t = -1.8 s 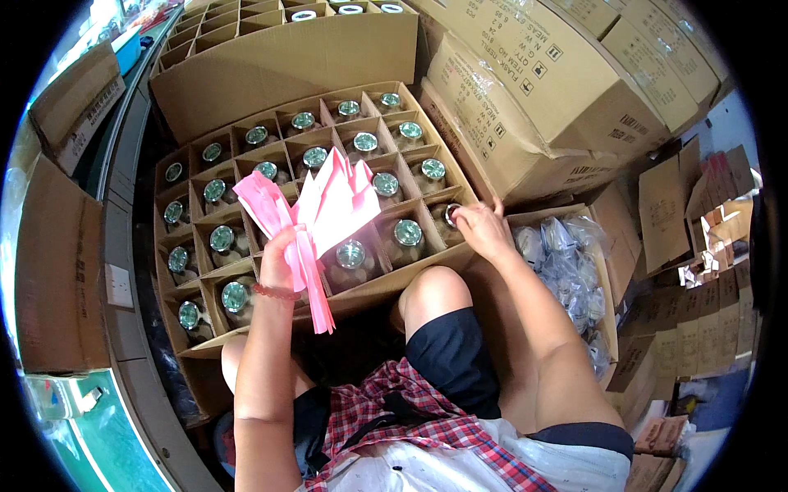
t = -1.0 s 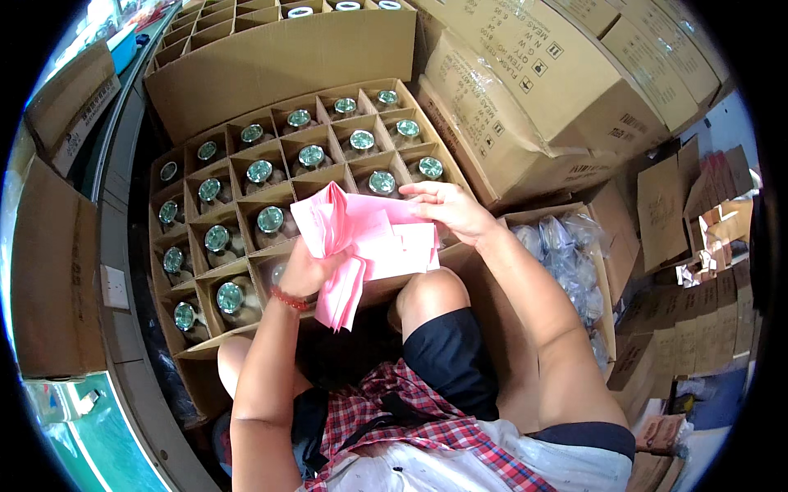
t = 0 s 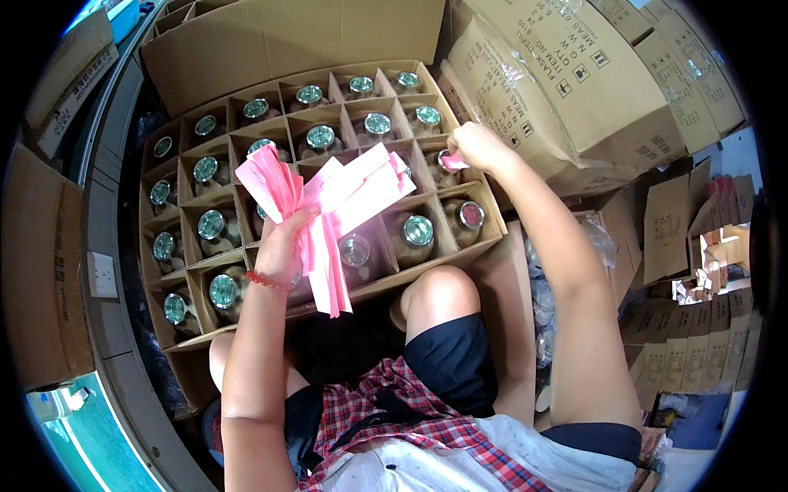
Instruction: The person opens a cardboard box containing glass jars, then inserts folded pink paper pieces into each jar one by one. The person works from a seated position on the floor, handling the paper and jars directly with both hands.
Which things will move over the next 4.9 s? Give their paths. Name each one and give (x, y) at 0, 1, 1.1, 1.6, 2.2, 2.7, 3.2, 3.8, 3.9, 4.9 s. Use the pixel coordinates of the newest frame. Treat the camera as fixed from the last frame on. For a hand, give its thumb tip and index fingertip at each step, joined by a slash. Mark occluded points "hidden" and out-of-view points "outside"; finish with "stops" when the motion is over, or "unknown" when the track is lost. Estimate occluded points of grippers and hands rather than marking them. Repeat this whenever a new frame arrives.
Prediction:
bundle of folded pink papers: (315, 212) (307, 208) (305, 207) (301, 204) (294, 198) (286, 199) (281, 209) (281, 206) (282, 205) (271, 203)
folded pink paper: hidden (426, 137) (442, 120) (427, 114) stops
folded pink paper: hidden hidden hidden hidden (356, 190) (433, 71) (409, 79) (407, 83) (406, 83) (399, 79)
left hand: (311, 209)/(314, 198) (309, 205)/(299, 186) (308, 205)/(296, 186) (302, 202)/(300, 190) (299, 198)/(285, 177) (292, 198)/(278, 180) (289, 204)/(268, 186) (286, 199)/(269, 183) (285, 199)/(269, 184) (282, 193)/(265, 179)
right hand: (460, 152)/(458, 148) (447, 125)/(434, 118) (459, 111)/(446, 103) (424, 112)/(431, 100) (367, 174)/(359, 178) (448, 60)/(443, 60) (414, 67)/(415, 65) (394, 78)/(409, 77) (381, 60)/(380, 73) (361, 86)/(367, 82)

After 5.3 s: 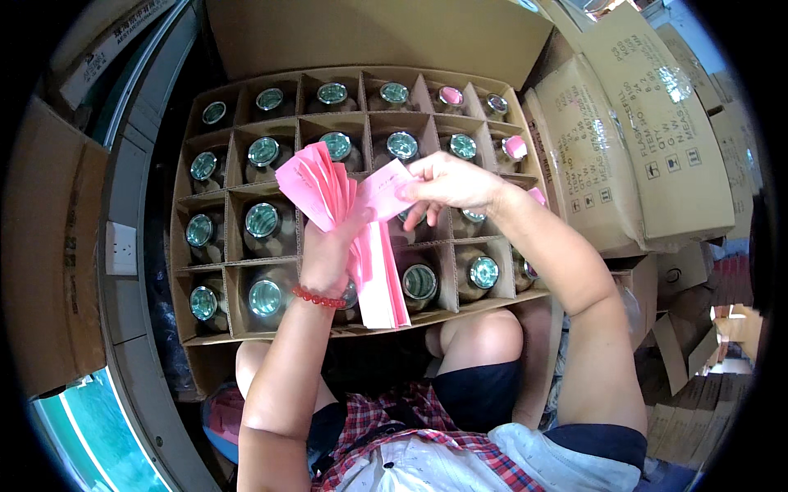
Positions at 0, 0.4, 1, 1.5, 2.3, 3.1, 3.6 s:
bundle of folded pink papers: (350, 218) (338, 222) (331, 224) (329, 224) (213, 199) (354, 209) (361, 210)
fanned stack of pink papers: hidden hidden hidden hidden (305, 236) (265, 229) (265, 229)
folded pink paper: (388, 191) (490, 133) (469, 138) (464, 142) (469, 139) (453, 139) (460, 140)
left hand: (369, 213)/(351, 184) (353, 208)/(345, 190) (347, 206)/(339, 191) (344, 206)/(335, 189) (240, 180)/(210, 173) (351, 192)/(344, 193) (325, 188)/(367, 183)
right hand: (403, 195)/(394, 197) (511, 123)/(499, 120) (492, 129)/(492, 126) (459, 150)/(467, 142) (474, 146)/(467, 132) (459, 148)/(460, 133) (468, 135)/(467, 107)

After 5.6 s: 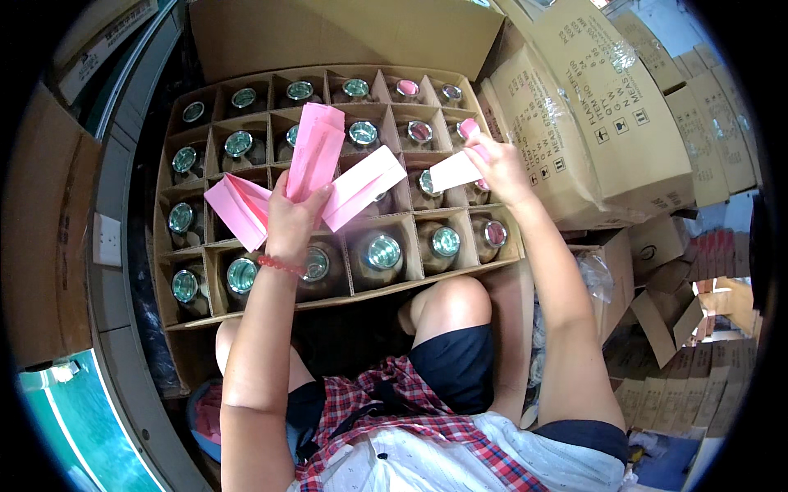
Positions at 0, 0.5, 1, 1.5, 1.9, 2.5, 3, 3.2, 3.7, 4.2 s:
bundle of folded pink papers: (318, 157) (310, 155) (323, 156) (336, 158) (335, 178) (331, 194) (345, 238) (335, 234) (332, 239) (283, 212)
folded pink paper: (457, 170) (451, 177) (430, 182) stops
folded pink paper: (366, 186) (361, 182) (371, 192) (381, 202) (450, 234) (444, 241) hidden hidden hidden hidden
folded pink paper: hidden hidden hidden hidden hidden hidden hidden hidden (345, 229) (387, 253)
right hand: (468, 153)/(469, 151) (475, 162)/(466, 151) (432, 181)/(427, 169) (435, 167)/(419, 164) (465, 224)/(452, 219) (439, 252)/(449, 234) (381, 214)/(381, 210) (386, 210)/(384, 217) (365, 244)/(372, 205) (410, 252)/(402, 244)

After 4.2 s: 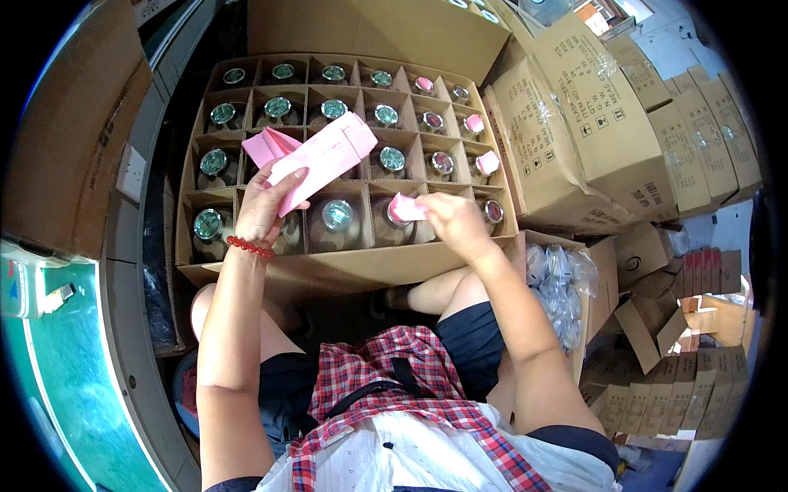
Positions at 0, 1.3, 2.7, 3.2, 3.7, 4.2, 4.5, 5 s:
bundle of folded pink papers: (323, 160) (345, 199) (329, 199) (363, 208) (359, 218) (354, 221) stops
folded pink paper: hidden hidden (413, 126) (377, 154) (382, 167) (378, 174) (394, 171) (383, 177)
left hand: (300, 168)/(299, 159) (344, 201)/(294, 133) (322, 189)/(322, 185) (351, 203)/(353, 189) (352, 213)/(355, 196) (347, 215)/(349, 199) stops
right hand: (428, 209)/(421, 202) (388, 227)/(390, 218) (432, 113)/(428, 107) (407, 132)/(400, 128) (412, 139)/(409, 148) (418, 143)/(412, 153) (436, 138)/(431, 147) (426, 152)/(421, 154)

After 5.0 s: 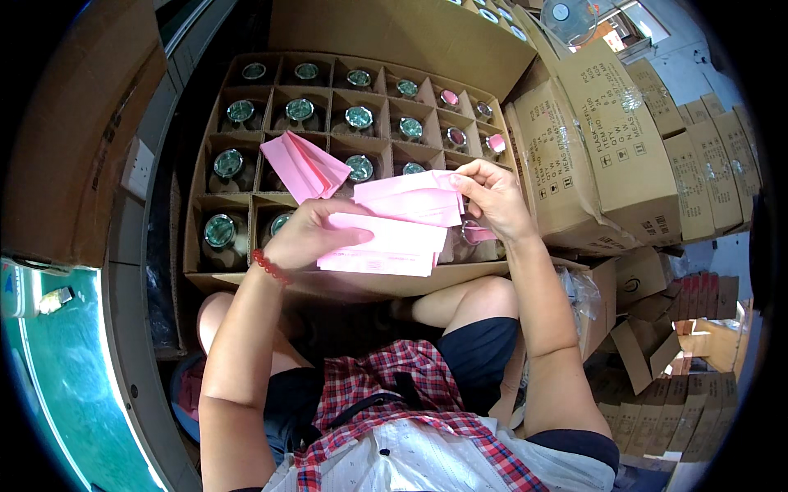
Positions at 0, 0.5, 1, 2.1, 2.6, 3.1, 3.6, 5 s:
bundle of folded pink papers: (382, 246) (359, 257) (337, 230) (335, 200) (344, 197) (332, 166) (332, 160) (343, 173)
folded pink paper: (410, 197) (455, 178) (425, 173) (412, 177) stops
folded pink paper: hidden (383, 227) (367, 182) (357, 146) (424, 132) (413, 122) (411, 122) hidden
left hand: (372, 240)/(374, 222) (348, 251)/(355, 235) (322, 222)/(326, 204) (315, 195)/(314, 177) (331, 192)/(329, 180) (315, 166)/(311, 154) (310, 161)/(301, 152) (322, 163)/(319, 150)
right hand: (457, 176)/(451, 177) (486, 161)/(480, 158) (437, 163)/(432, 162) (423, 183)/(416, 179) (443, 139)/(431, 132) (412, 134)/(418, 133) (418, 130)/(414, 112) (405, 107)/(396, 114)

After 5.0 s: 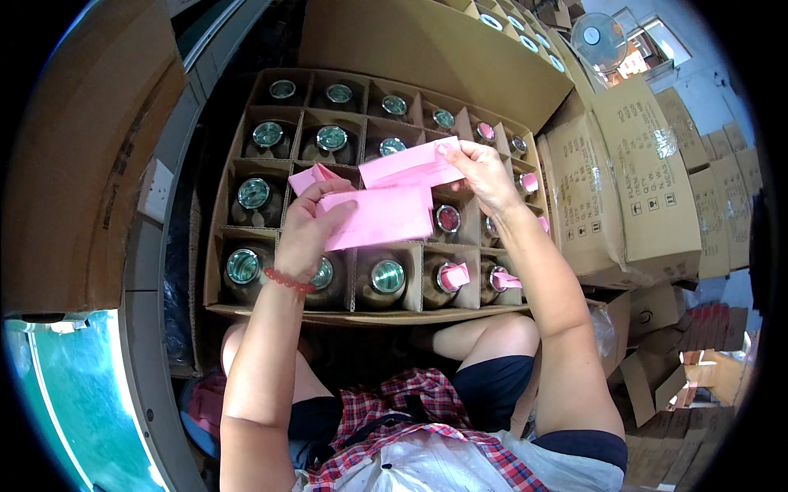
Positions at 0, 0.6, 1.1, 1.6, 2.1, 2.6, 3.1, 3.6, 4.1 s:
bundle of folded pink papers: (376, 216) (383, 241) (386, 261) (393, 259) (373, 236) (371, 231) (368, 229) (365, 225) (368, 222)
folded pink paper: (411, 165) (399, 178) (412, 185) (409, 177) (463, 132) (444, 120) stops
left hand: (354, 206)/(350, 188) (366, 199)/(369, 204) (373, 210)/(376, 216) (382, 209)/(380, 215) (360, 205)/(354, 211) (349, 202)/(353, 191) (347, 200)/(351, 190) (343, 197)/(347, 186) (344, 193)/(348, 186)
right hand: (443, 148)/(433, 153) (427, 139)/(415, 154) (441, 149)/(436, 161) (434, 132)/(430, 152) (487, 120)/(482, 114) (462, 122)/(460, 122) (437, 125)/(449, 131) (453, 117)/(452, 113) (434, 125)/(442, 111)

